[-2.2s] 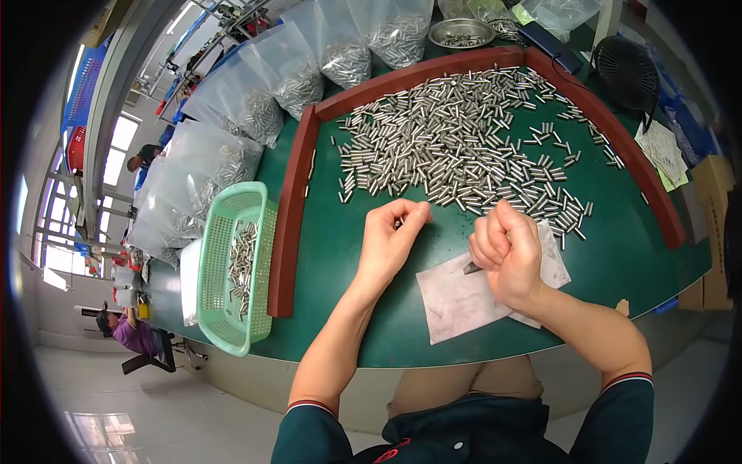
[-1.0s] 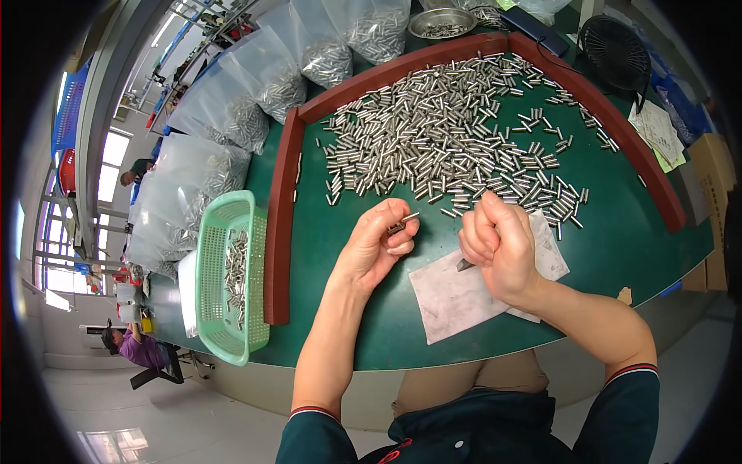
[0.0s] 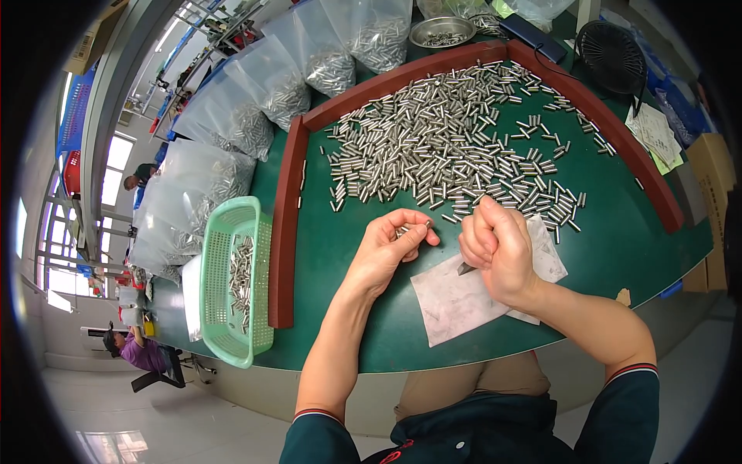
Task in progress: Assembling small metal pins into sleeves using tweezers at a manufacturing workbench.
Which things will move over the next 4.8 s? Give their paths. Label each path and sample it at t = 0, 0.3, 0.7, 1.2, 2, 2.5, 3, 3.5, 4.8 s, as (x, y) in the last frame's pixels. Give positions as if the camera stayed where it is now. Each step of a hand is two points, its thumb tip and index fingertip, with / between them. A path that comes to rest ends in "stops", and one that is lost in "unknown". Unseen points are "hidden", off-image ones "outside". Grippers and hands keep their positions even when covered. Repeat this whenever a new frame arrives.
handful of small steel sleeves: (400, 232) (411, 249) (428, 275) (426, 276) (420, 270) (410, 258) hidden hidden hidden
small steel sleeve: (428, 225) (449, 267) (448, 274) (447, 275) (448, 265) (420, 237) hidden hidden hidden
small steel sleeve: (449, 218) (449, 218) (449, 218) (449, 218) (449, 218) (449, 218) (449, 218) (442, 248) (448, 267)
left hand: (423, 229)/(427, 226) (445, 271)/(434, 269) (442, 279)/(431, 277) (442, 279)/(432, 277) (438, 270)/(431, 269) (410, 232)/(420, 247) (437, 223)/(438, 211) (433, 252)/(428, 248) (440, 271)/(432, 273)

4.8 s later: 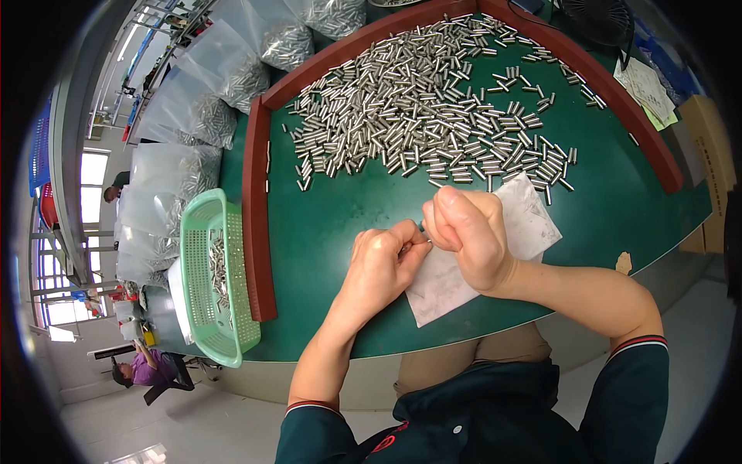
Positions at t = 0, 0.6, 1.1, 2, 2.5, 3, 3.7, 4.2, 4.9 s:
small steel sleeve: (428, 241) (401, 217) (395, 219) hidden hidden hidden hidden hidden hidden
small steel sleeve: hidden hidden hidden (417, 224) (426, 239) (425, 240) (420, 237) (383, 213) hidden
left hand: (420, 246)/(411, 249) (392, 218)/(404, 212) (386, 211)/(403, 210) (408, 228)/(400, 227) (417, 246)/(407, 243) (416, 245)/(408, 244) (412, 242)/(404, 242) (372, 209)/(384, 212) (398, 184)/(396, 177)
right hand: (444, 188)/(459, 239) (456, 176)/(470, 229) (457, 168)/(472, 223) (462, 163)/(477, 216) (460, 169)/(472, 226) (457, 169)/(469, 227) (451, 167)/(467, 221) (460, 161)/(476, 216) (460, 159)/(475, 214)

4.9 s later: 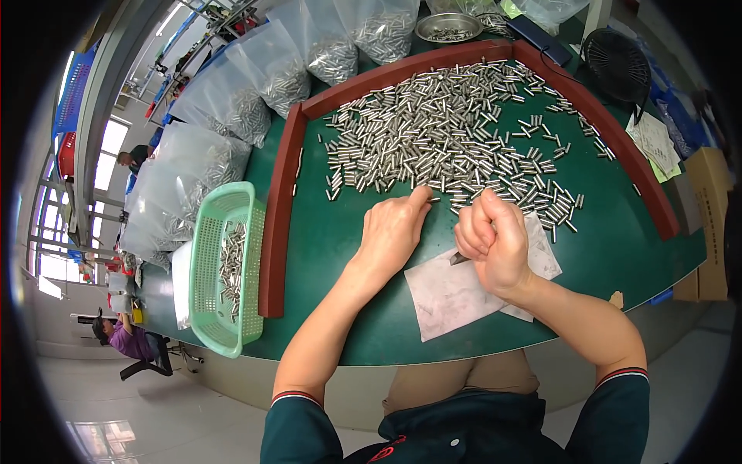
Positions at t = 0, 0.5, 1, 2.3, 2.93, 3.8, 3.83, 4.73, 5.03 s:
small steel sleeve: (434, 200) (441, 267) (441, 268) hidden hidden hidden hidden hidden hidden
left hand: (423, 207)/(422, 200) (427, 274)/(421, 272) (427, 274)/(422, 273) (334, 234)/(350, 237) (278, 219)/(260, 202) (458, 126)/(450, 100) (455, 129)/(447, 103) (375, 210)/(365, 190) (375, 246)/(369, 240)
right hand: (485, 191)/(492, 240) (482, 200)/(490, 250) (479, 202)/(487, 253) (487, 196)/(493, 244) (474, 217)/(483, 262) (475, 227)/(482, 267) (477, 222)/(483, 263) (486, 215)/(489, 260) (487, 224)/(488, 268)

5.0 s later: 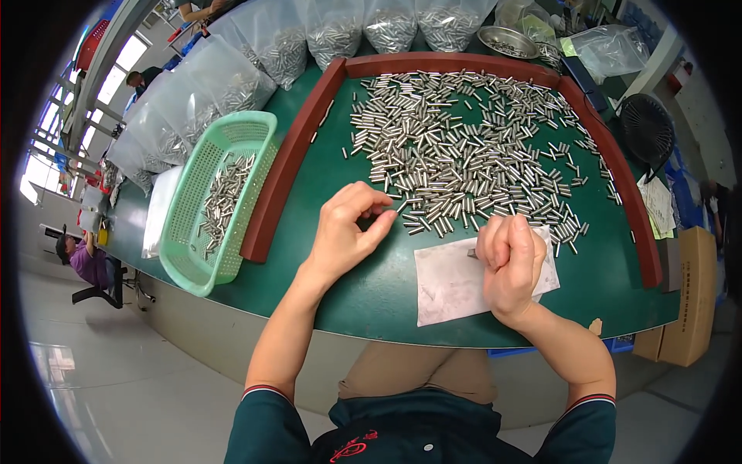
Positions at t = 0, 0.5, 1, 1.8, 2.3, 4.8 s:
left hand: (387, 215)/(384, 207) (400, 246)/(420, 240) (275, 294)/(272, 282) (224, 368)/(229, 353) (234, 365)/(232, 369) (438, 265)/(438, 263)

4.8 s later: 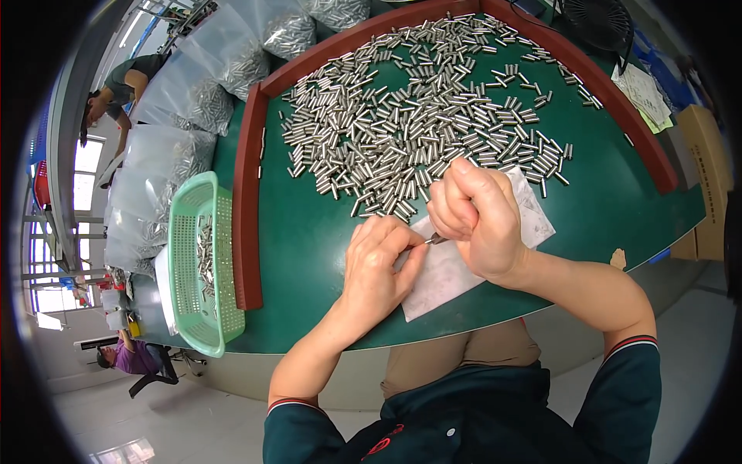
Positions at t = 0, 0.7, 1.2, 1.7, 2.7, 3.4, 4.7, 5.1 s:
dark pointed metal hand tool: (437, 238) (443, 240) (444, 233) (443, 232) (446, 227) (447, 226) hidden (424, 236)
small steel sleeve: hidden hidden hidden hidden hidden hidden (398, 207) (385, 220)
left hand: (416, 248)/(413, 247) (435, 243)/(426, 244) (428, 230)/(419, 231) (379, 189)/(404, 217) (396, 213)/(388, 212) (402, 215)/(389, 213) (391, 221)/(399, 212) (378, 225)/(384, 214)
right hand: (456, 160)/(474, 219) (484, 160)/(496, 216) (479, 149)/(491, 205) (473, 143)/(486, 197) (472, 137)/(487, 189) (474, 133)/(488, 185) unknown

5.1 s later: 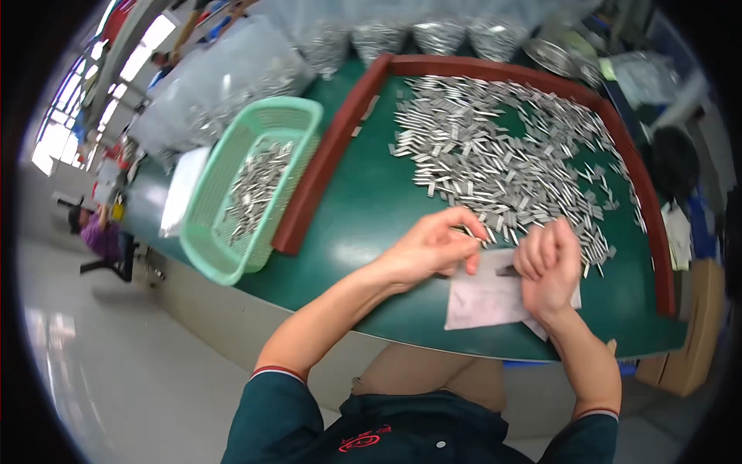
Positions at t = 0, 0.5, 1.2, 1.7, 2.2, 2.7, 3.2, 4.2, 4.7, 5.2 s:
dark pointed metal hand tool: (507, 271) (522, 278) (525, 277) (523, 282) (523, 282) (523, 282) (520, 282) stops
small steel sleeve: (481, 242) (484, 251) (483, 275) (483, 278) (484, 278) (485, 278) (474, 265) (450, 238) hidden hidden
small steel sleeve: hidden hidden hidden hidden hidden hidden hidden hidden (460, 234) (475, 252)
left hand: (476, 244)/(481, 238) (482, 256)/(481, 248) (484, 285)/(483, 274) (478, 283)/(473, 276) (475, 280)/(471, 276) (476, 281)/(469, 277) (476, 280)/(470, 277) (449, 207)/(452, 227) (451, 238)/(449, 230) (469, 248)/(468, 247)
right hand: (559, 217)/(550, 262) (561, 225)/(551, 272) (558, 226)/(549, 270) (560, 238)/(545, 283) unknown

